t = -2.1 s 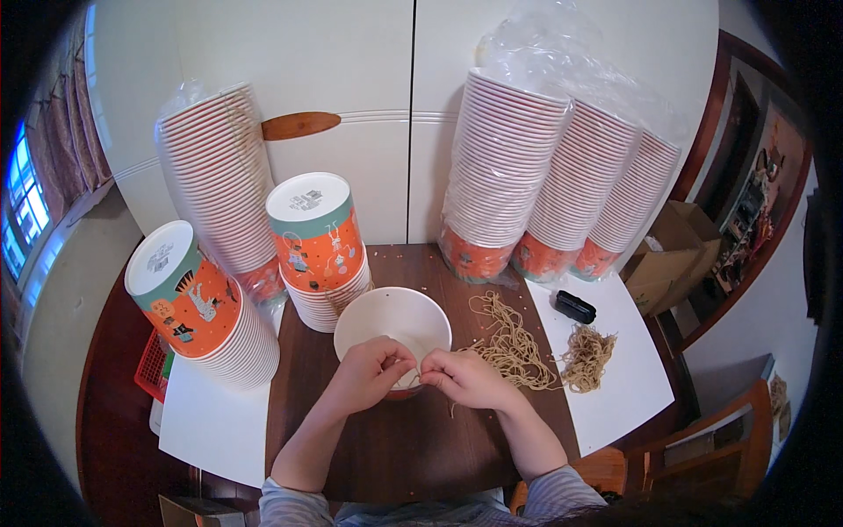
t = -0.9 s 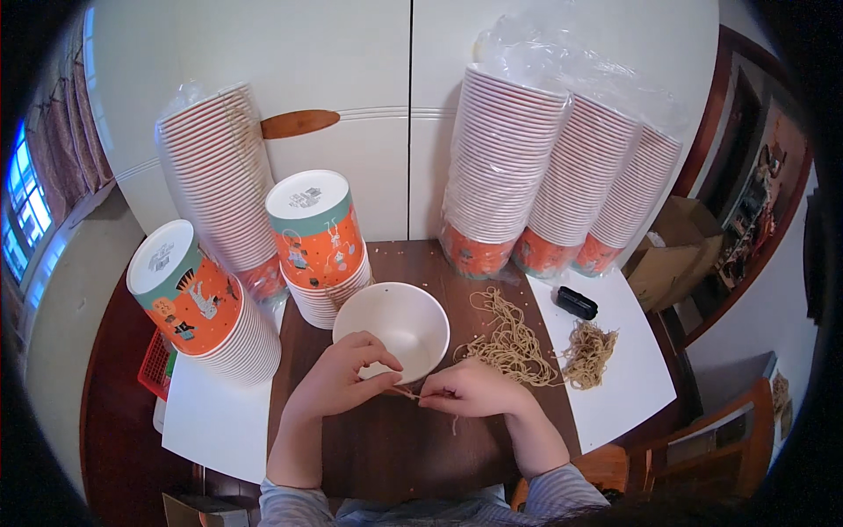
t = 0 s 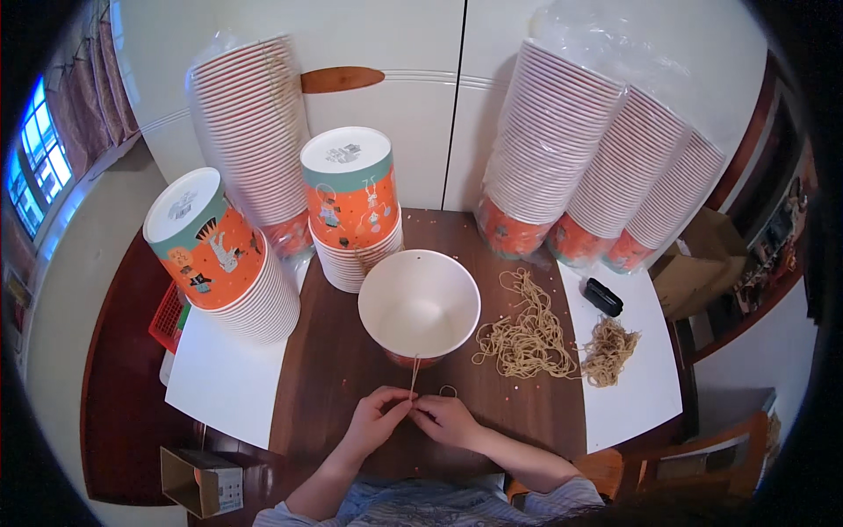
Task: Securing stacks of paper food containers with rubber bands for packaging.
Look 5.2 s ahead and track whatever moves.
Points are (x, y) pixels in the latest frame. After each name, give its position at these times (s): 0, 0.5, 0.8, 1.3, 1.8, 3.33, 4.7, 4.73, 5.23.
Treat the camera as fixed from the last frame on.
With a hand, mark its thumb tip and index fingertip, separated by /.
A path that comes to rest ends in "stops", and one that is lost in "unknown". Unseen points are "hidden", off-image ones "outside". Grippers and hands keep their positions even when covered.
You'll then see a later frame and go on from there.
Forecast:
orange paper bucket with white interior: (419, 307) (414, 307) (413, 306) (414, 305) (420, 306) (414, 305) (410, 338) stops
piece of tan twine: (414, 394) (415, 398) (407, 410) (405, 421) (408, 429) (418, 414) (456, 373) (456, 373) (466, 344)
left hand: (409, 405)/(412, 395) (414, 406)/(415, 399) (409, 393)/(410, 389) (415, 367)/(415, 367) (416, 365)/(416, 364) (381, 352)/(389, 344) (411, 341)/(422, 324) (424, 341)/(432, 323) (444, 328)/(442, 319)
right hand: (411, 416)/(407, 409) (417, 414)/(419, 412) (411, 421)/(409, 418) (412, 432)/(414, 430) (413, 454)/(419, 447) (436, 440)/(430, 438) (497, 323)/(498, 320) (494, 323)/(495, 320) (483, 320)/(481, 316)

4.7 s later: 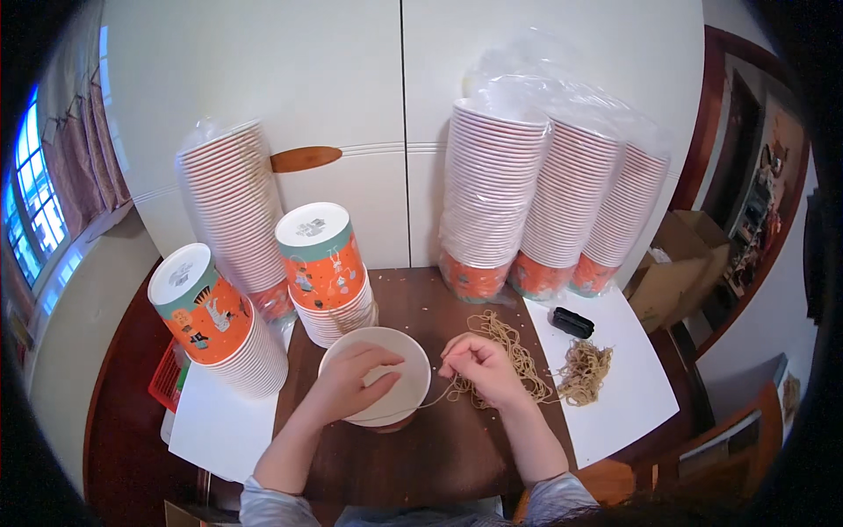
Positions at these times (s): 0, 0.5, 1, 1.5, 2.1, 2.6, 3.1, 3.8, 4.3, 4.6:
orange paper bucket with white interior: (375, 378) (374, 376) (374, 377) (375, 378) (375, 378) (376, 361) (410, 357) (402, 358) (396, 364) (378, 386)
piece of tan twine: (421, 406) (434, 383) (441, 385) (442, 384) (443, 385) (433, 384) (424, 388) (426, 396) (435, 406) (413, 430)
left hand: (389, 380)/(395, 364) (407, 368)/(405, 361) (411, 378)/(404, 375) (412, 379)/(407, 371) (414, 381)/(408, 372) (420, 395)/(409, 391) (406, 395)/(402, 389) (413, 401)/(410, 394) (421, 411)/(416, 404) (415, 394)/(414, 391)
right hand: (451, 359)/(451, 357) (447, 359)/(446, 357) (448, 369)/(446, 365) (446, 371)/(444, 365) (441, 371)/(439, 367) (444, 363)/(444, 358) (454, 362)/(455, 354) (451, 365)/(452, 357) (451, 375)/(444, 367) (440, 390)/(433, 383)

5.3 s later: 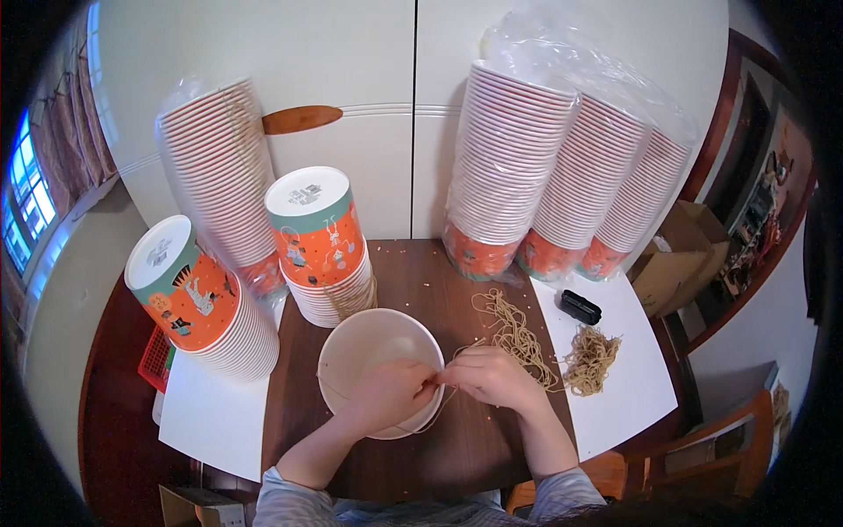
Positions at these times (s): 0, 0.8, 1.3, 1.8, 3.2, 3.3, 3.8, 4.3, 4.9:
orange paper bucket with white interior: (381, 372) (382, 389) (385, 382) stops
piece of tan twine: (418, 430) (400, 409) (434, 374) (432, 365) (421, 364) (421, 364) (424, 370) (432, 368) (433, 374)
left hand: (432, 385)/(428, 383) (423, 375)/(421, 379) (419, 334)/(420, 338) (435, 355)/(440, 349) (438, 349)/(436, 349) (438, 350)/(436, 349) (438, 355)/(434, 350) (437, 366)/(429, 360) (444, 370)/(435, 371)
right hand: (457, 383)/(444, 376) (449, 377)/(442, 374) (456, 381)/(450, 375) (453, 361)/(457, 352) (451, 378)/(453, 371) (448, 383)/(450, 375) (442, 363)/(449, 351) stops

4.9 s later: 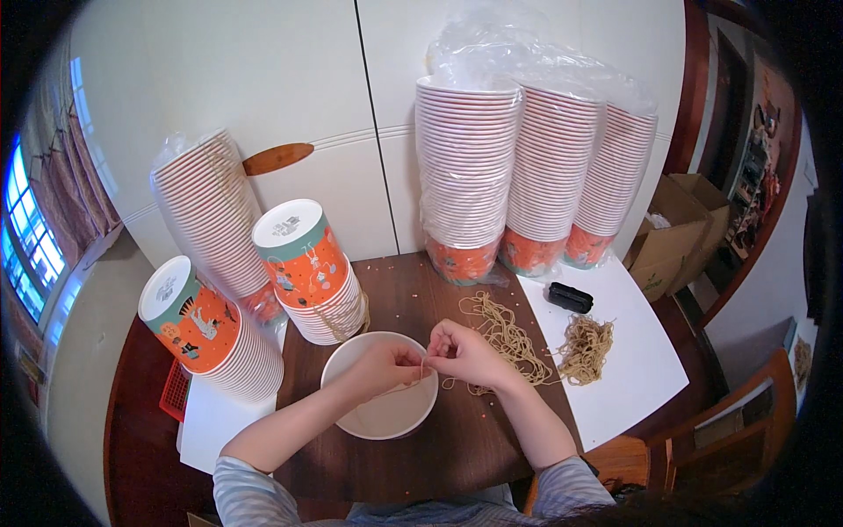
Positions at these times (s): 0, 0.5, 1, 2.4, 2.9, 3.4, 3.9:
left hand: (428, 371)/(422, 373) (429, 369)/(425, 371) (417, 364)/(421, 361) (422, 361)/(421, 349) stops

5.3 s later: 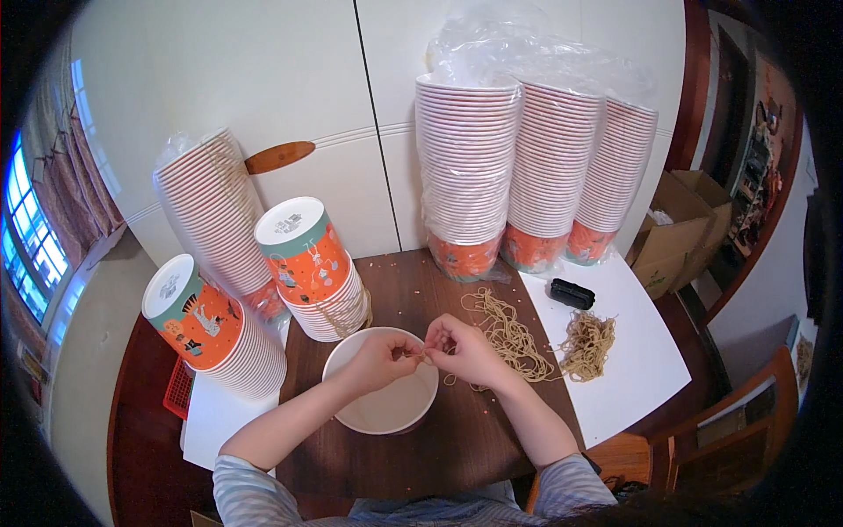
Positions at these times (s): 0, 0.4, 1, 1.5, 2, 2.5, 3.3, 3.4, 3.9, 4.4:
piece of tan twine: (419, 358) (419, 356) (418, 356) (420, 356) (423, 350) (425, 347) (425, 345) (428, 347) stops
left hand: (418, 360)/(417, 359) (416, 360)/(420, 358) (418, 353)/(422, 354) (417, 353)/(423, 354) (415, 347)/(420, 350) (416, 346)/(422, 349) (407, 329)/(406, 319) (422, 359)/(421, 346) (433, 353)/(430, 351) (428, 351)/(428, 347)

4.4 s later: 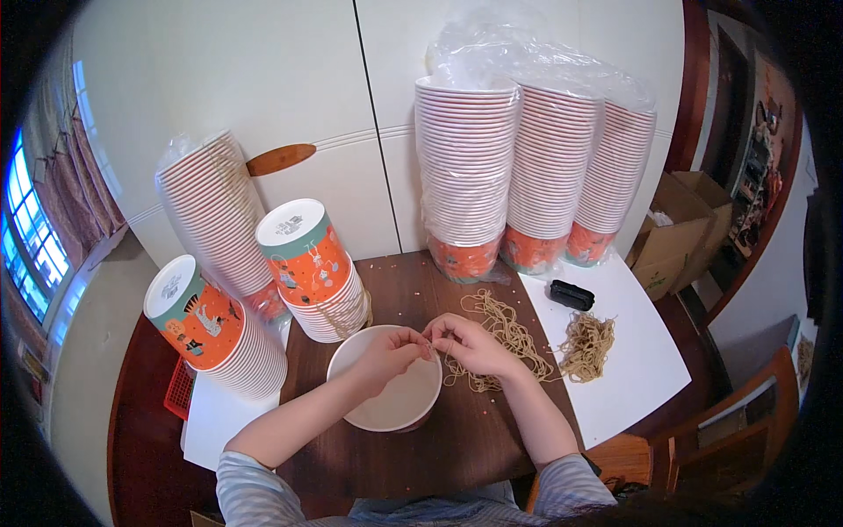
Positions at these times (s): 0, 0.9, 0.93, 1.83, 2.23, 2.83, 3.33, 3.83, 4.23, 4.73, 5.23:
piece of tan twine: (431, 348) (430, 347) (430, 347) (429, 348) (429, 346) (428, 349) (416, 367) (404, 376) stops
left hand: (427, 351)/(428, 347) (423, 347)/(425, 348) (423, 347)/(425, 348) (426, 344)/(427, 347) (425, 346)/(425, 349) (422, 354)/(424, 349) (411, 357)/(415, 368) (404, 368)/(404, 374) (400, 376)/(399, 380) stops
right hand: (434, 342)/(437, 341) (437, 342)/(438, 339) (437, 342)/(437, 339) (436, 341)/(436, 337) (435, 339)/(435, 337) (434, 345)/(436, 340) (424, 365)/(424, 357) (419, 378)/(417, 373) (421, 368)/(418, 356) (415, 375)/(412, 366) (416, 373)/(414, 367)

